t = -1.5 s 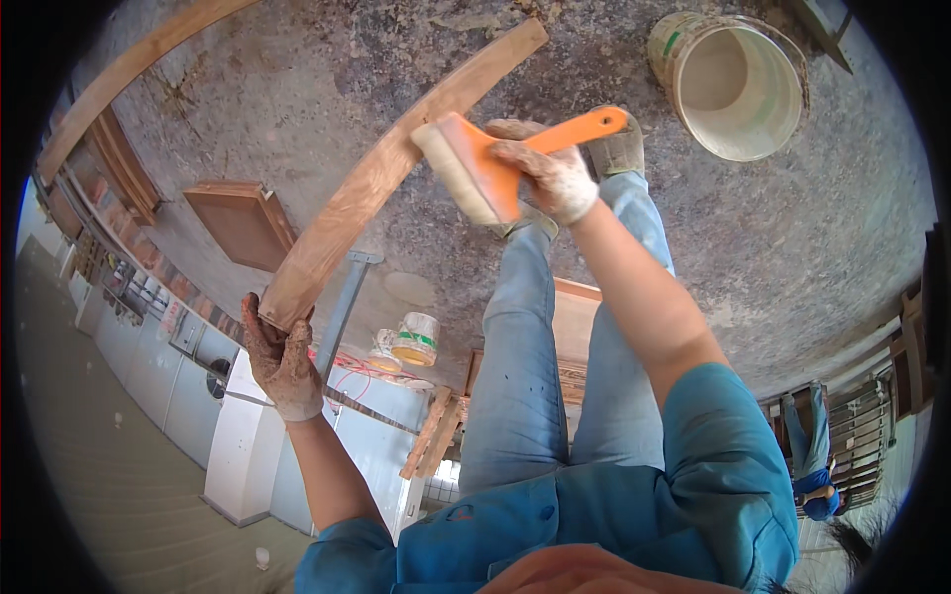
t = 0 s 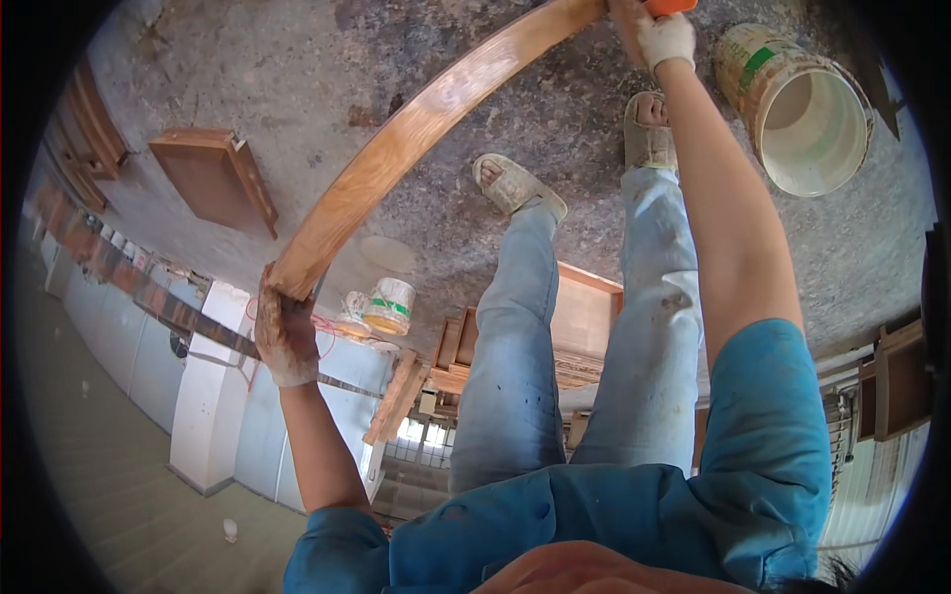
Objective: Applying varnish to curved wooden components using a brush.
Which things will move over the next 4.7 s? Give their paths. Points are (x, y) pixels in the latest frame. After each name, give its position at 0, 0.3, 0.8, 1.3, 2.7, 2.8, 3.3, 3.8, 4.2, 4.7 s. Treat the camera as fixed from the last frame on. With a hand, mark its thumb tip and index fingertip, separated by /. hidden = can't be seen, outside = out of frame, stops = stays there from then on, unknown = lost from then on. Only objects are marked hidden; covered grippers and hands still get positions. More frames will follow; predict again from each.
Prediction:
curved wooden slat: (416, 125) (398, 157) (394, 169) (397, 173) (409, 196) (449, 212) (503, 203) (483, 193) (476, 262) (503, 326)
wide orange-handled brush: (664, 6) (450, 161) (449, 152) (462, 106) (796, 177) (789, 188) (593, 115) (651, 12) (479, 393) (721, 388)
left hand: (268, 292)/(276, 263) (249, 317)/(277, 272) (236, 327)/(281, 281) (257, 333)/(288, 281) (322, 354)/(305, 310) (339, 361)/(321, 318) (378, 402)/(383, 406) (358, 365)/(361, 365) (358, 365)/(316, 410) (384, 392)/(327, 451)
right hand: (635, 16)/(643, 19) (422, 172)/(415, 153) (408, 160)/(403, 130) (432, 99)/(431, 71) (822, 153)/(807, 105) (812, 167)/(799, 125) (577, 110)/(565, 83) (614, 19)/(609, 4) (428, 396)/(414, 374) (743, 378)/(740, 340)

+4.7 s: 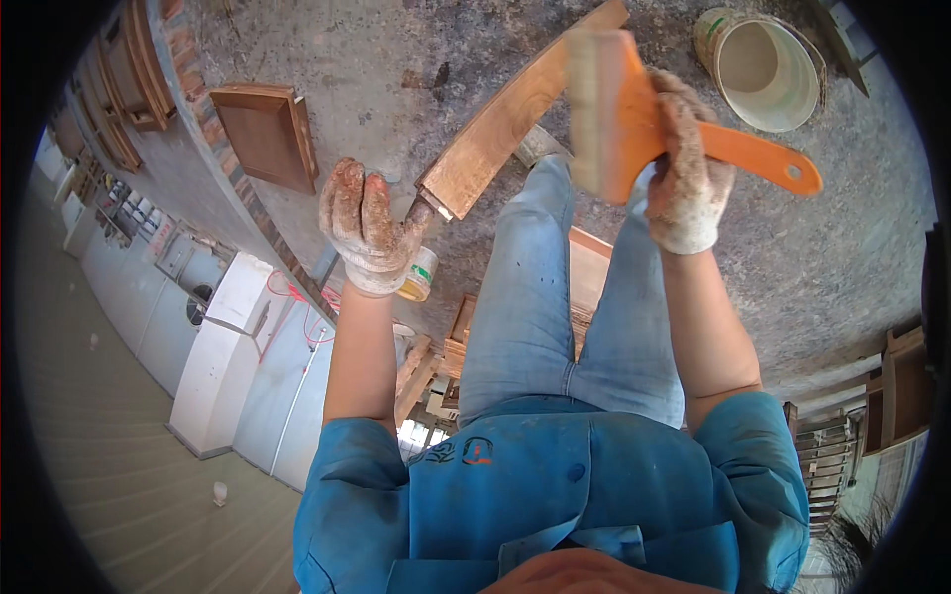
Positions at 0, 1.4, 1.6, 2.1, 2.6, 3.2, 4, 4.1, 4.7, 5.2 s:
curved wooden slat: (517, 107) (483, 69) (474, 74) (460, 63) (428, 48) (451, 21) outside outside outside outside
wide orange-handled brush: (660, 131) (654, 45) (653, 27) (667, 49) (612, 11) (570, 65) (607, 92) (607, 92) (722, 153) (799, 141)
left hand: (427, 184)/(386, 170) (361, 147)/(380, 137) (334, 128)/(341, 121) (308, 111)/(308, 93) (297, 105)/(298, 97) (297, 53)/(291, 56) (176, 38)/(165, 46) (169, 42)/(155, 48) (314, 193)/(312, 172) (358, 262)/(359, 252)
right hand: (668, 116)/(655, 92) (650, 52)/(646, 44) (645, 31)/(649, 30) (671, 37)/(672, 32) (605, 5)/(608, 5) (539, 60)/(538, 43) (607, 87)/(608, 71) (606, 86)/(608, 71) (710, 152)/(721, 148) (806, 124)/(814, 120)

